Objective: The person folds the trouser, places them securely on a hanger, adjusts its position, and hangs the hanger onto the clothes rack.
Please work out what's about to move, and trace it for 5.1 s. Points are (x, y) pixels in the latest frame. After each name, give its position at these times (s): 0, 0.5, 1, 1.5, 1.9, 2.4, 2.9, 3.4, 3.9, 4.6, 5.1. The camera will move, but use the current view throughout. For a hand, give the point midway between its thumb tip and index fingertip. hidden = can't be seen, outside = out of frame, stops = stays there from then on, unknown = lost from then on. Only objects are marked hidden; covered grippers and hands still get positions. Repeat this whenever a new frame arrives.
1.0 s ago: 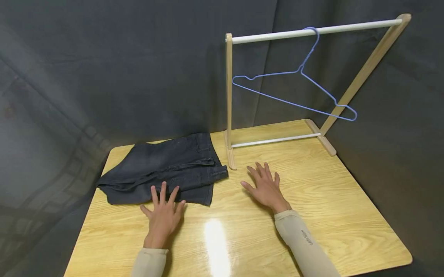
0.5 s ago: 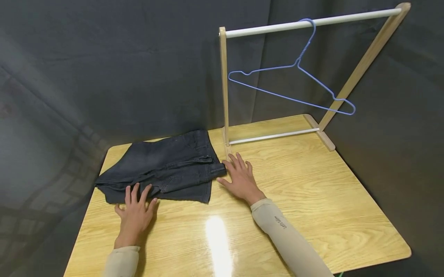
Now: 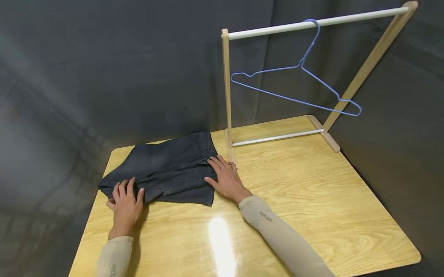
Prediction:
dark denim trousers: (164, 168) (165, 166) (165, 169) (166, 175) (167, 176) (166, 176) (166, 175) (166, 175) (168, 177) (174, 183) (182, 181)
left hand: (137, 184) (136, 183) (137, 186) (138, 193) (137, 194) (137, 194) (138, 194) (137, 194) (147, 195) (157, 205) (139, 200)
right hand: (208, 170) (209, 166) (210, 171) (214, 181) (216, 177) (213, 175) (209, 180) (208, 177) (209, 181) (218, 178) (233, 178)

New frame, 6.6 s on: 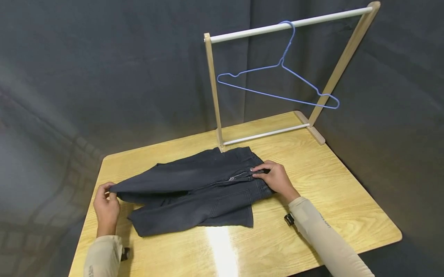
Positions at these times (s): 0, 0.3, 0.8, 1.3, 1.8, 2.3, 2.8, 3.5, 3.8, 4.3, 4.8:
dark denim trousers: (191, 182) (197, 183) (201, 180) (206, 177) (210, 175) (215, 172) (219, 170) (225, 169) (227, 167) stops
left hand: (116, 189) (131, 191) (114, 194) (120, 203) (125, 196) (117, 197) (117, 200) (119, 201) (110, 202) (119, 199) (127, 196)
right hand: (255, 175) (263, 174) (271, 166) (277, 164) (282, 162) (295, 157) (304, 151) (314, 153) (316, 151) stops

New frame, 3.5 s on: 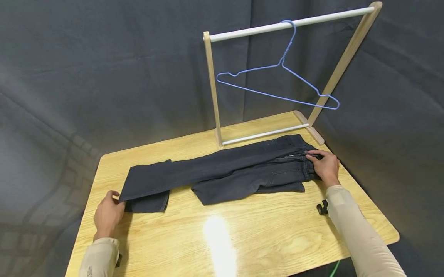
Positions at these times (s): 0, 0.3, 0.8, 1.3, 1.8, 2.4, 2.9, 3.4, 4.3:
left hand: (116, 201) (107, 201) (117, 199) (125, 196) (107, 202) (102, 194) unknown
right hand: (313, 153) (315, 151) (317, 150) (318, 149) (329, 140) (328, 145) (328, 146) (327, 149) (320, 144)

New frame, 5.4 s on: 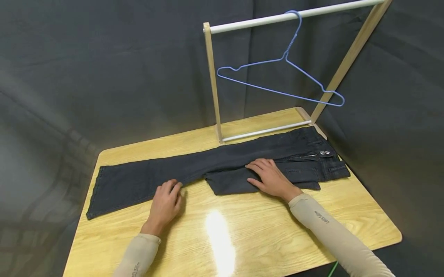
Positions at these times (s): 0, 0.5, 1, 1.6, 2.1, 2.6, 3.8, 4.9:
left hand: (180, 190) (200, 187) (212, 182) (216, 183) (215, 179) (214, 179) (200, 188) (175, 195)
right hand: (250, 174) (247, 187) (250, 183) (256, 175) (259, 171) (262, 168) (263, 177) (266, 182)

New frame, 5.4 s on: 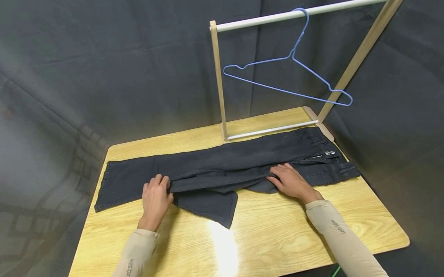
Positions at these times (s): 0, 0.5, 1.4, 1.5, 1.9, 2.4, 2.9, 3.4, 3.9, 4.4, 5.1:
left hand: (169, 192) (164, 192) (123, 197) (120, 198) (104, 198) (106, 209) (103, 207) (102, 196) (103, 210) (88, 202) (82, 211)
right hand: (273, 181) (275, 180) (275, 181) (275, 180) (287, 180) (320, 176) (320, 164) (317, 164) (314, 168) (317, 171) (322, 178)

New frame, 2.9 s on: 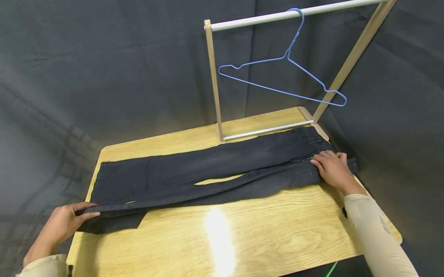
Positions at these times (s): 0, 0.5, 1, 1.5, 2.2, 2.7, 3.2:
dark denim trousers: (223, 170) (223, 172) (224, 172) (223, 172) (223, 174) (223, 176) (220, 180)
left hand: (96, 211) (95, 200) (96, 214) (80, 207) (74, 216) (71, 215) (60, 199)
right hand: (316, 164) (313, 164) (310, 168) (313, 171) (318, 178) (321, 181) (321, 161)

